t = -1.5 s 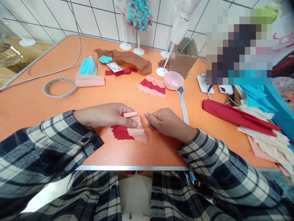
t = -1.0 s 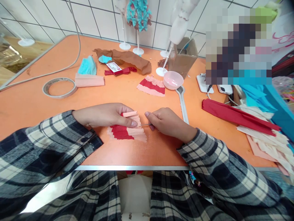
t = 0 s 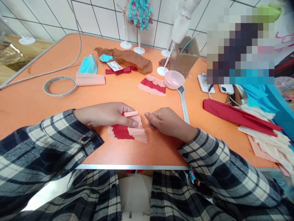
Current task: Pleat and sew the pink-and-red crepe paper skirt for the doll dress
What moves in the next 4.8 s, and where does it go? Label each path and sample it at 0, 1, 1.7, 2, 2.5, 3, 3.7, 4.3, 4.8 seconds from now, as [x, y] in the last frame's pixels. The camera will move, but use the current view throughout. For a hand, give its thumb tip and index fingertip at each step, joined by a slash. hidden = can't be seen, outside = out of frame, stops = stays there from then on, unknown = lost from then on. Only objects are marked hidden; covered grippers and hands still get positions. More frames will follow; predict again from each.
pink-and-red crepe paper skirt: [130, 128] [130, 129] [130, 128] [130, 128] [130, 128] [130, 128] [130, 128] [130, 129] [158, 95]
small dark thread snips: [149, 125] [149, 125] [150, 125] [149, 125] [148, 125] [149, 124] [150, 124] [151, 111] [180, 90]
left hand: [141, 128]/[132, 129] [141, 129]/[132, 129] [140, 129]/[132, 129] [140, 130]/[133, 130] [140, 130]/[132, 129] [140, 130]/[132, 130] [141, 129]/[133, 129] [141, 131]/[134, 130] [124, 80]/[124, 101]
right hand: [145, 115]/[154, 131] [146, 115]/[155, 131] [148, 114]/[155, 130] [147, 115]/[155, 130] [146, 115]/[155, 131] [146, 115]/[155, 130] [147, 113]/[155, 130] [138, 120]/[148, 123] [164, 90]/[166, 94]

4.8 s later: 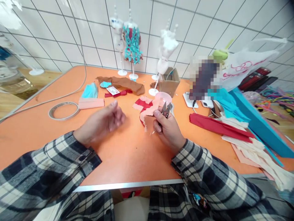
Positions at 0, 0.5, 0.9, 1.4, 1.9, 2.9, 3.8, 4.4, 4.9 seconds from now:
pink-and-red crepe paper skirt: [149, 115] [136, 118] [127, 117] [124, 116] [126, 117] stops
small dark thread snips: [166, 110] [156, 120] [144, 117] [138, 127] stops
left hand: [122, 107]/[122, 122] [133, 117]/[143, 118] [135, 121]/[137, 121] [132, 124]/[134, 121] [133, 128]/[134, 125] [134, 127]/[135, 125] [135, 128]/[138, 126] stops
right hand: [153, 112]/[156, 113] [142, 122]/[146, 124] [144, 118]/[143, 125] [139, 126]/[142, 137] [137, 128]/[143, 140] [135, 130]/[144, 141] [137, 127]/[143, 140] [137, 126]/[142, 140] [136, 128]/[143, 141]

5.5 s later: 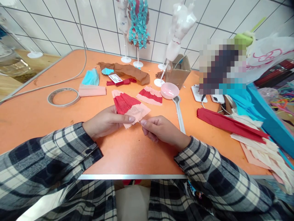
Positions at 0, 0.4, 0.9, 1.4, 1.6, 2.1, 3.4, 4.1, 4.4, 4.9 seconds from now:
right hand: [138, 122]/[147, 135] [141, 118]/[144, 132] [140, 118]/[144, 133] [140, 118]/[145, 133] [139, 119]/[145, 134] [141, 117]/[143, 132] [139, 121]/[145, 135] [141, 117]/[143, 131] stops

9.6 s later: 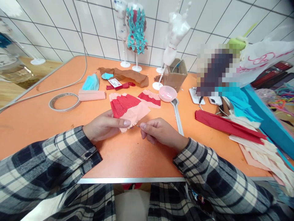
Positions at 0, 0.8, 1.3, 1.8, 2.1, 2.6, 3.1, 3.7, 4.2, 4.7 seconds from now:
pink-and-red crepe paper skirt: [128, 110] [122, 110] [123, 111] [120, 110] [124, 111] [124, 111] [126, 111] stops
left hand: [131, 124]/[134, 120] [128, 118]/[130, 119] [132, 120]/[130, 124] [134, 119]/[137, 119] [135, 122]/[140, 120] [135, 122]/[137, 118] [135, 123]/[139, 121] [136, 124]/[142, 123] stops
right hand: [137, 124]/[145, 139] [139, 121]/[140, 134] [137, 122]/[141, 134] [135, 126]/[141, 135] [136, 124]/[141, 134] [137, 123]/[142, 136] stops

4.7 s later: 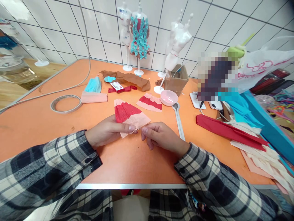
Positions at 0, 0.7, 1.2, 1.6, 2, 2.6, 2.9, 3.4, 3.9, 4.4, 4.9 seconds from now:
left hand: [138, 129]/[145, 128] [137, 129]/[141, 128] [136, 126]/[139, 126] [134, 127]/[139, 125] [136, 129]/[143, 128] [135, 129]/[140, 128] [136, 129]/[141, 128] [136, 129]/[140, 128] [137, 129]/[142, 127] [135, 126]/[137, 123] [135, 126]/[137, 123]

